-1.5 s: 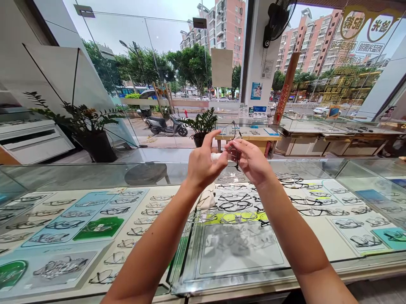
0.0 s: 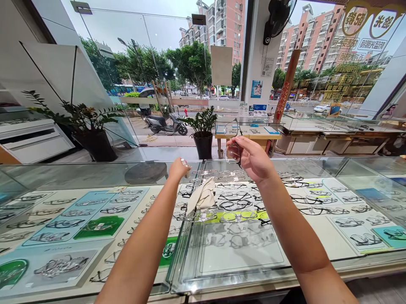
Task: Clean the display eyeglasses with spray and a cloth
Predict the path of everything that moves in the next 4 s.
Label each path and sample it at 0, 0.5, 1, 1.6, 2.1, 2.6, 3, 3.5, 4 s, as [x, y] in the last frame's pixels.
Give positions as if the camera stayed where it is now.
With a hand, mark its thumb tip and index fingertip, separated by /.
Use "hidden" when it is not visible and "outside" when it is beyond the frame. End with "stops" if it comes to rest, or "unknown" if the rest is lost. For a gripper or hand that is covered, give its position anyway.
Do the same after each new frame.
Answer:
beige cleaning cloth: [202, 196] [202, 196] [202, 196] [205, 198] hidden [223, 162] [228, 166] stops
left hand: [191, 169]/[185, 164] [190, 163]/[180, 155] [207, 180]/[201, 176] [209, 181]/[205, 178] [211, 148]/[209, 145] unknown

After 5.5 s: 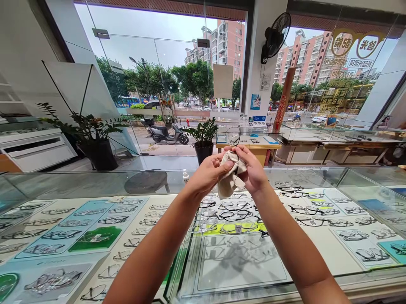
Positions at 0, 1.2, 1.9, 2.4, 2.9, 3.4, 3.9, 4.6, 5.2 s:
beige cleaning cloth: [230, 175] [225, 177] [220, 169] [221, 174] [223, 171] [220, 173] [218, 170] stops
thin dark half-rim eyeglasses: [233, 149] [233, 154] [228, 164] [228, 165] [228, 164] [229, 166] stops
left hand: [238, 163]/[239, 160] [230, 151]/[234, 159] [219, 148]/[219, 157] [230, 154]/[224, 158] [227, 157]/[225, 155] [224, 156]/[223, 156] [223, 156]/[221, 156] [223, 151]/[220, 158] [225, 151]/[223, 156]
right hand: [234, 148]/[237, 151] [232, 149]/[235, 151] [226, 162]/[230, 165] [227, 165]/[229, 170] [229, 159]/[232, 167] [228, 162]/[241, 177] [230, 164]/[228, 164] [224, 168]/[225, 174] [227, 164]/[226, 172]

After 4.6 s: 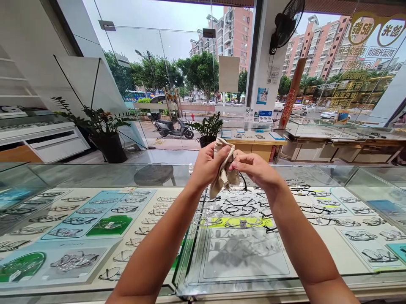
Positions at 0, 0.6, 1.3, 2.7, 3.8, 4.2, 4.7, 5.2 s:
beige cleaning cloth: [223, 167] [224, 167] [225, 168] [207, 155] [194, 155] [194, 154] stops
thin dark half-rim eyeglasses: [235, 165] [236, 165] [235, 163] [239, 145] [233, 133] stops
left hand: [231, 147]/[227, 154] [233, 147]/[230, 152] [232, 142]/[228, 152] [234, 159]/[221, 133] [222, 146]/[204, 127] [224, 145]/[208, 128] stops
right hand: [232, 164]/[232, 171] [235, 161]/[234, 168] [232, 162]/[233, 170] [263, 139]/[258, 141] [256, 146]/[264, 128] [256, 146]/[261, 128] [255, 148]/[259, 130] [254, 149]/[258, 131]

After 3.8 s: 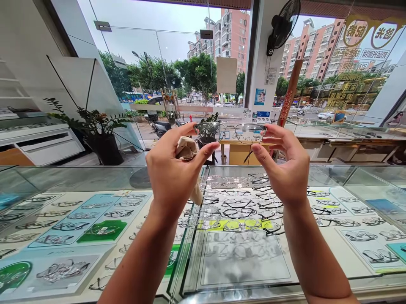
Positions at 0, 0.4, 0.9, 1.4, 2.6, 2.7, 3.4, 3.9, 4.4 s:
right hand: [254, 146]/[262, 127] [255, 146]/[260, 126] [253, 147]/[257, 129] [253, 148]/[257, 130] [251, 147]/[254, 133] [251, 147]/[255, 133] [254, 146]/[257, 128] [251, 148]/[254, 130] [251, 147]/[254, 131]

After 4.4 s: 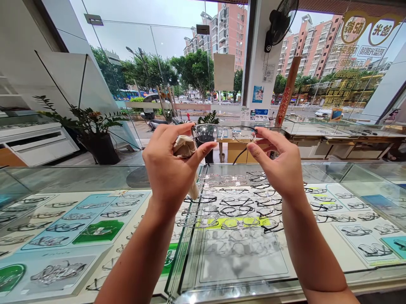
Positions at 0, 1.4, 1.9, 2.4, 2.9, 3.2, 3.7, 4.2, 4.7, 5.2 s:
beige cleaning cloth: [185, 150] [195, 155] [192, 151] [193, 152] [191, 150] [192, 152] [192, 153] [194, 153] [196, 153] [197, 161]
left hand: [215, 142]/[200, 128] [222, 141]/[203, 128] [221, 142]/[202, 122] [218, 138]/[200, 118] [219, 140]/[195, 119] [220, 143]/[195, 121] [221, 147]/[197, 121] [223, 146]/[199, 122] [225, 149]/[201, 122] [227, 149]/[195, 130]
right hand: [249, 145]/[251, 129] [254, 142]/[257, 123] [249, 145]/[252, 128] [250, 143]/[255, 120] [249, 143]/[255, 119] [258, 138]/[257, 120] [265, 131]/[262, 128] [268, 130]/[266, 130] [267, 131]/[268, 131] [265, 131]/[260, 135]

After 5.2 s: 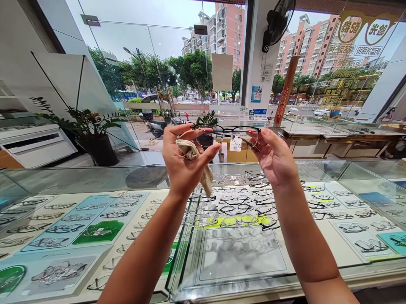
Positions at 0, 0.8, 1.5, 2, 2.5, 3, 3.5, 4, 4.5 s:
beige cleaning cloth: [195, 160] [200, 166] [206, 188] [207, 194] [206, 182] [220, 181] [220, 181] [217, 182] [190, 175]
thin dark half-rim eyeglasses: [227, 135] [225, 135] [232, 139] [239, 135] [302, 181] hidden hidden hidden hidden
left hand: [224, 148]/[193, 130] [214, 140]/[193, 129] [220, 137]/[224, 154] [234, 145]/[233, 160] [237, 162]/[225, 170] [246, 185]/[232, 187] [250, 187]/[235, 188] [247, 189]/[229, 189] [225, 163]/[211, 170]
right hand: [261, 130]/[257, 134] [258, 131]/[253, 136] [231, 153]/[231, 149] [243, 150]/[241, 151] [300, 181]/[301, 181] [307, 197]/[305, 194] [305, 190]/[300, 190] [297, 183]/[300, 183] [259, 154]/[253, 155]

